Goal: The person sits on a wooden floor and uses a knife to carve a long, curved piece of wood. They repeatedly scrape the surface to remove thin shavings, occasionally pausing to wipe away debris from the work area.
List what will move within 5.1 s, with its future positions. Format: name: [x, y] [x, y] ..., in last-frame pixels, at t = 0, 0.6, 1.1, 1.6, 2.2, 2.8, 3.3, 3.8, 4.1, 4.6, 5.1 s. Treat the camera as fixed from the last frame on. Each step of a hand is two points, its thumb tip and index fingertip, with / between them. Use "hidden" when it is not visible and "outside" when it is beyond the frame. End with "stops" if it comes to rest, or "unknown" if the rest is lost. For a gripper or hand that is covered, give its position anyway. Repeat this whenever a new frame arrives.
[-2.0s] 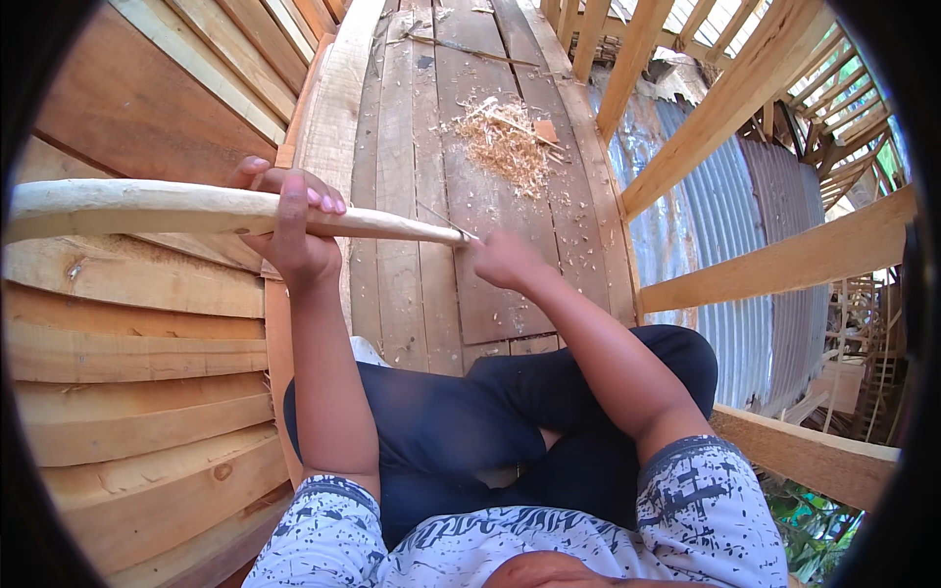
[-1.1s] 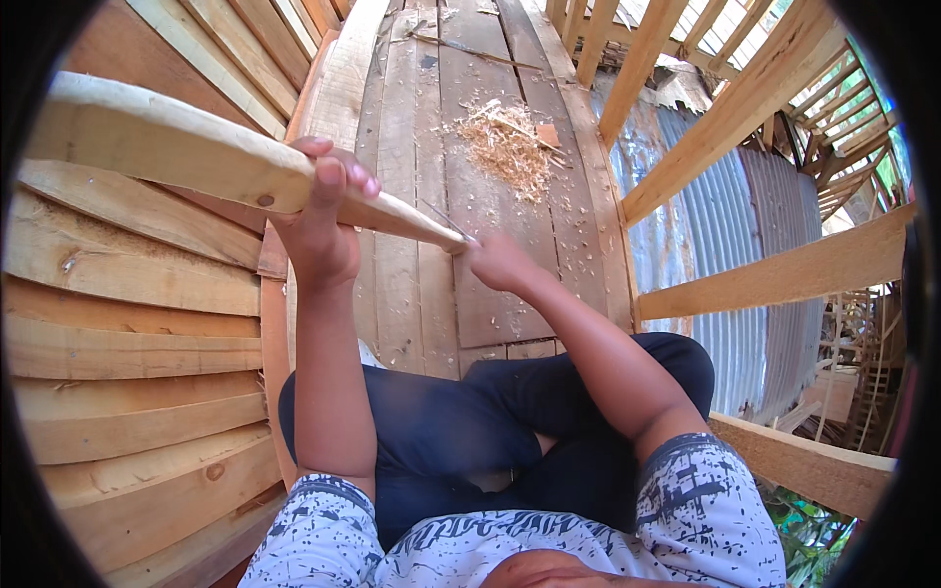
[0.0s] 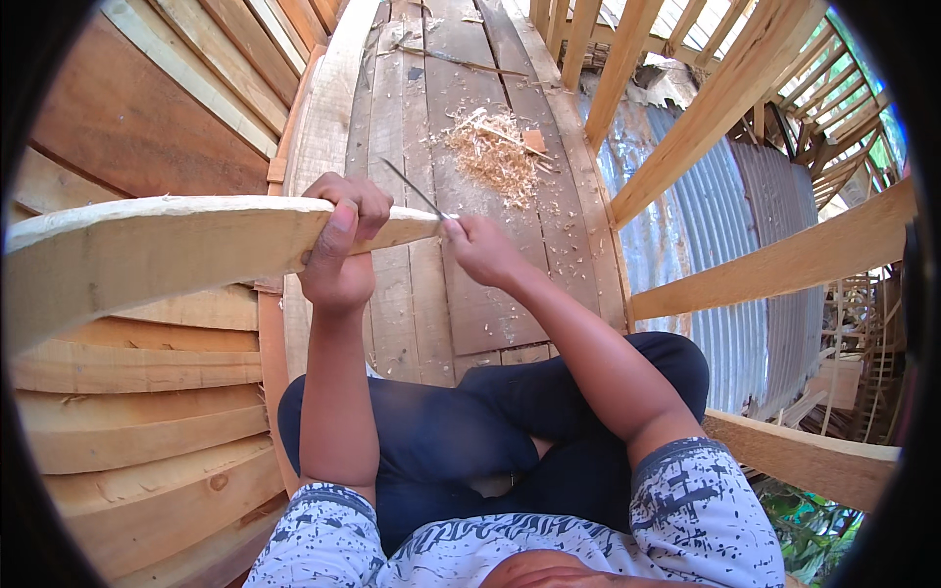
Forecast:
long curved piece of wood: [262, 238] [240, 226] [232, 233] [221, 228] [241, 240] [194, 338] [203, 385] [198, 380] [198, 411] [185, 374] [165, 369]
thin-bladed carving knife: [431, 206] [454, 220] [410, 213] [428, 215] [475, 195] [429, 197] [369, 231] [373, 238] [371, 247] [348, 254] [395, 239]
left hand: [348, 208]/[351, 223] [316, 194]/[327, 214] [297, 197]/[312, 218] [297, 195]/[307, 216] [331, 172]/[340, 164] [123, 343]/[168, 333] [245, 374]/[230, 352] [221, 361]/[216, 339] [219, 391]/[213, 367] [150, 392]/[151, 348] [166, 320]/[166, 310]
right hand: [452, 226]/[459, 246] [461, 227]/[469, 244] [430, 232]/[439, 247] [445, 229]/[452, 244] [446, 203]/[466, 177] [436, 219]/[439, 208] [410, 230]/[423, 269] [422, 238]/[432, 279] [414, 238]/[428, 277] [384, 258]/[402, 282] [412, 253]/[428, 269]

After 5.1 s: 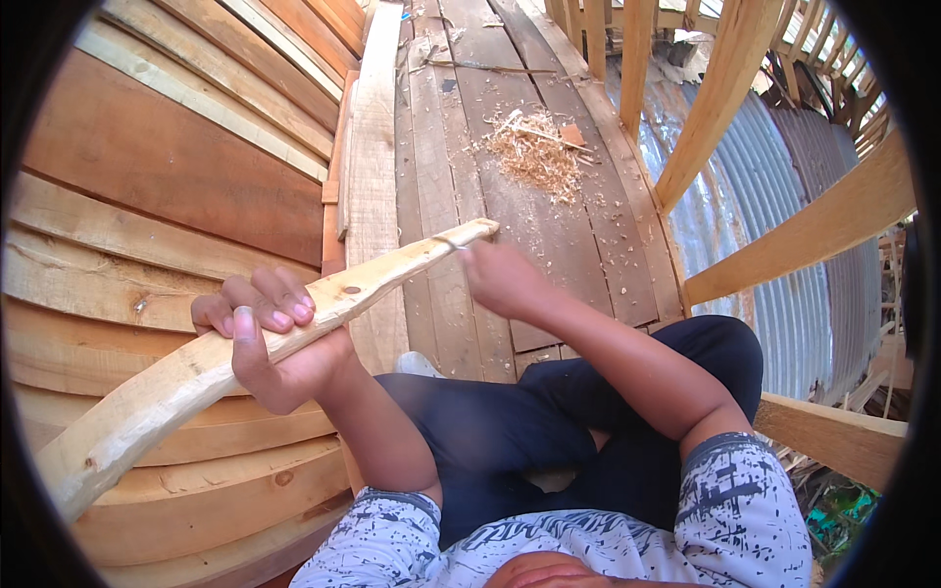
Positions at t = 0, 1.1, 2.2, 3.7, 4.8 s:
long curved piece of wood: [228, 356] [262, 341] [263, 348] [237, 320] [227, 317]
thin-bladed carving knife: [447, 243] [448, 237] [448, 246] [444, 248] [419, 265]
left hand: [230, 315]/[230, 309] [238, 320]/[238, 316] [232, 323]/[233, 328] [266, 262]/[246, 280] [249, 265]/[243, 281]
right hand: [465, 254]/[482, 269] [471, 247]/[484, 268] [464, 262]/[473, 272] [457, 263]/[467, 279] [437, 275]/[452, 287]

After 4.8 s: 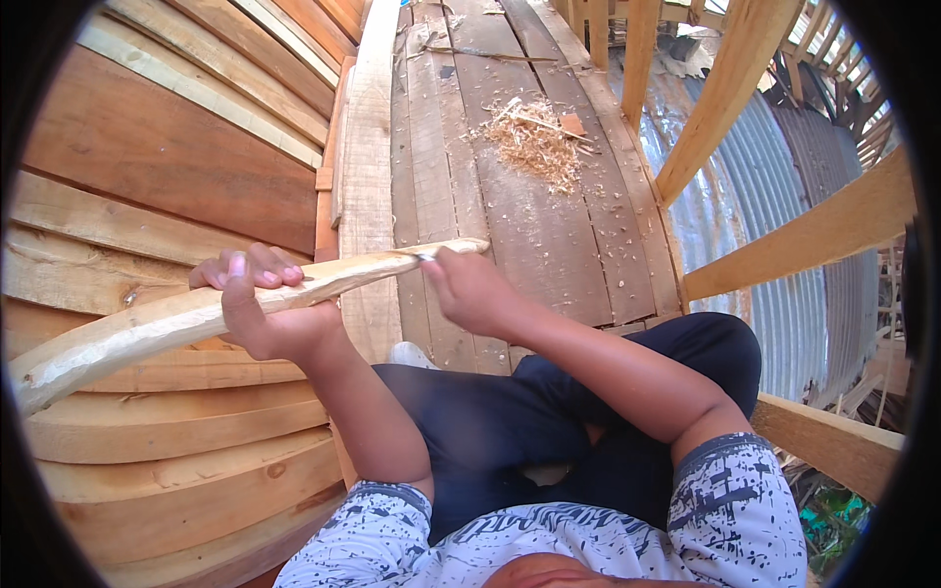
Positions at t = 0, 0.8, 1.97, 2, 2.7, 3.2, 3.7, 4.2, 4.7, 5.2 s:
long curved piece of wood: [213, 312] [216, 316] [211, 308] [210, 312] [219, 375] [230, 280] [227, 289] [202, 289] [193, 279] [215, 293]
thin-bladed carving knife: [413, 254] [422, 254] [466, 245] [449, 251] [420, 262] [457, 233] [438, 233] [447, 244] [456, 241] [454, 222]
left hand: [236, 256]/[229, 273] [235, 262]/[236, 282] [237, 301]/[219, 287] [238, 309]/[221, 292] [273, 388]/[248, 367] [282, 271]/[260, 220] [241, 293]/[256, 252] [219, 279]/[244, 242] [240, 269]/[270, 249] [276, 257]/[299, 267]
right hand: [432, 265]/[446, 277] [441, 265]/[454, 278] [470, 259]/[484, 271] [464, 259]/[478, 271] [450, 273]/[464, 276] [474, 245]/[488, 257] [459, 250]/[475, 266] [468, 254]/[481, 267] [468, 245]/[479, 282] [482, 242]/[488, 259]

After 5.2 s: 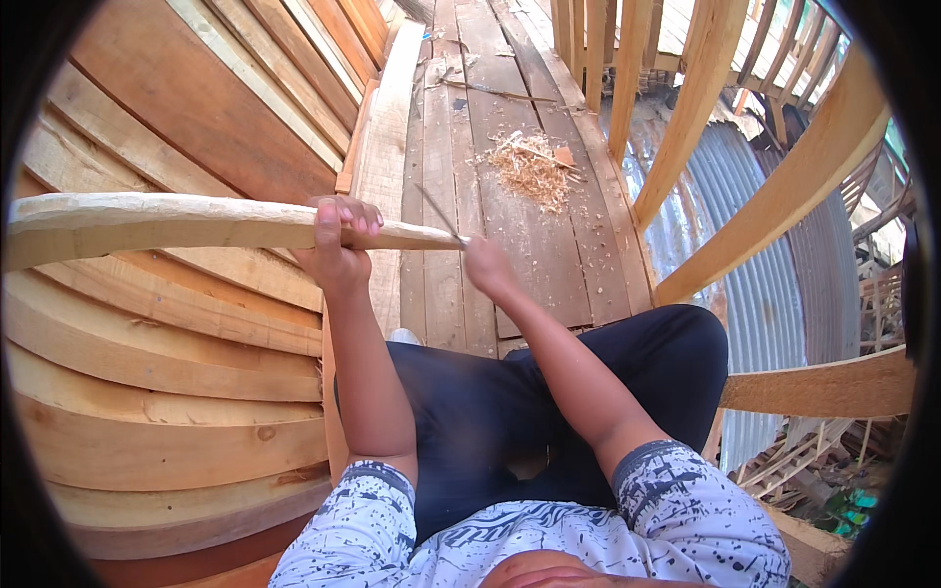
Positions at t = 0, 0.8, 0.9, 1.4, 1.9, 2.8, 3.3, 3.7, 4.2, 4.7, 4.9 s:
long curved piece of wood: [265, 225] [262, 240] [262, 246] [264, 241] [265, 239] [268, 243] [285, 227] [293, 227] [307, 218] [301, 221] [293, 221]
thin-bladed carving knife: [451, 229] [432, 245] [413, 247] [442, 247] [463, 237] [459, 239] [464, 234] [449, 235] [460, 230] [460, 232] [430, 232]
left hand: [325, 204]/[339, 219] [270, 246]/[308, 244] [264, 253]/[302, 247] [246, 264]/[291, 245] [243, 268]/[290, 245] [247, 266]/[291, 247] [233, 227]/[277, 221] [240, 213]/[279, 216] [250, 192]/[282, 203] [255, 194]/[282, 209] [256, 197]/[282, 212]
right hand: [474, 246]/[477, 265] [455, 243]/[452, 270] [437, 243]/[438, 270] [460, 242]/[456, 270] [480, 241]/[473, 270] [470, 239]/[467, 269] [468, 238]/[470, 266] [455, 237]/[460, 259] [466, 239]/[469, 255] [457, 239]/[462, 254] [448, 241]/[452, 253]

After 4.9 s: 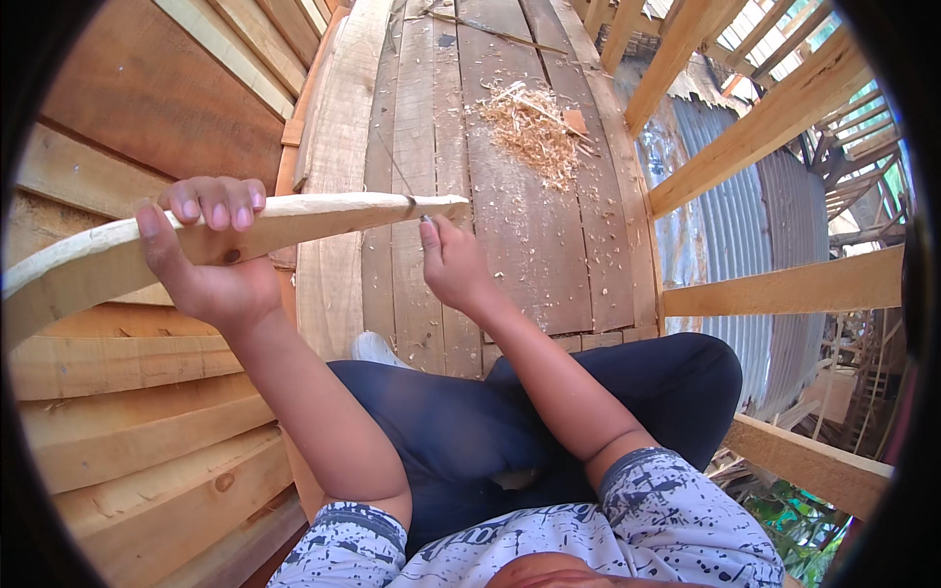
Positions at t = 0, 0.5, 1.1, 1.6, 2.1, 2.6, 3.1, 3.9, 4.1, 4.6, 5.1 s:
long curved piece of wood: [206, 241] [188, 266] [165, 285] [171, 199] outside outside [215, 35] [200, 48] [212, 41] outside outside
thin-bladed carving knife: [412, 201] [436, 210] [419, 215] [455, 203] [429, 151] [465, 186] [443, 183] [404, 170] [422, 184] [473, 196] [452, 182]
left hand: [136, 213]/[188, 222] [153, 273]/[193, 252] [205, 279]/[195, 236] [265, 170]/[217, 164] outside outside [270, 21]/[265, 37] [255, 29]/[253, 46] [271, 23]/[266, 44] outside outside
right hand: [435, 217]/[438, 230] [447, 213]/[465, 246] [441, 227]/[460, 260] [468, 227]/[464, 247] [446, 186]/[437, 203] [463, 199]/[447, 223] [450, 201]/[440, 215] [425, 195]/[420, 212] [429, 202]/[421, 221] [468, 198]/[455, 212] [459, 191]/[445, 215]

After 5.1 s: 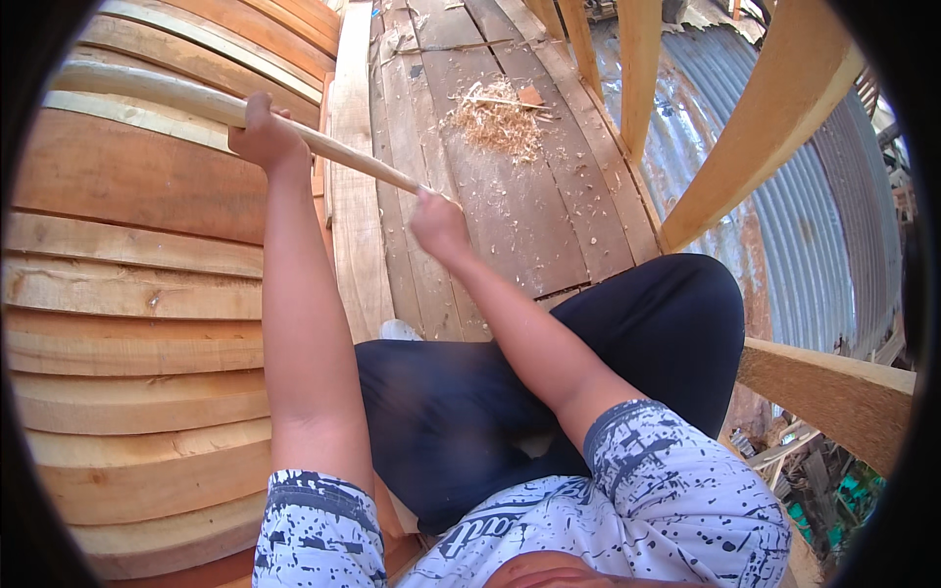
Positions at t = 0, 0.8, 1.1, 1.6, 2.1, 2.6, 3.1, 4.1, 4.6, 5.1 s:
long curved piece of wood: [235, 112] [226, 131] [230, 123] [235, 116] [232, 122] [232, 127] [234, 117] [223, 146] [219, 165] [220, 157]
thin-bladed carving knife: [421, 188] [410, 195] [411, 187] [434, 198] [447, 194] [400, 185] [432, 199] [425, 199] [376, 189] [426, 199]
left hand: [262, 97]/[262, 102] [261, 113]/[259, 123] [265, 107]/[263, 116] [269, 98]/[268, 102] [273, 108]/[261, 110] [274, 121]/[263, 120] [269, 101]/[260, 108] [259, 136]/[249, 139] [251, 152]/[243, 155] [255, 144]/[245, 144]
right hand: [425, 194]/[429, 215] [418, 209]/[420, 215] [420, 199]/[422, 213] [431, 202]/[437, 217] [443, 203]/[447, 220] [414, 197]/[419, 216] [430, 207]/[432, 225] [421, 204]/[428, 222] [401, 204]/[409, 224] [431, 206]/[435, 222]

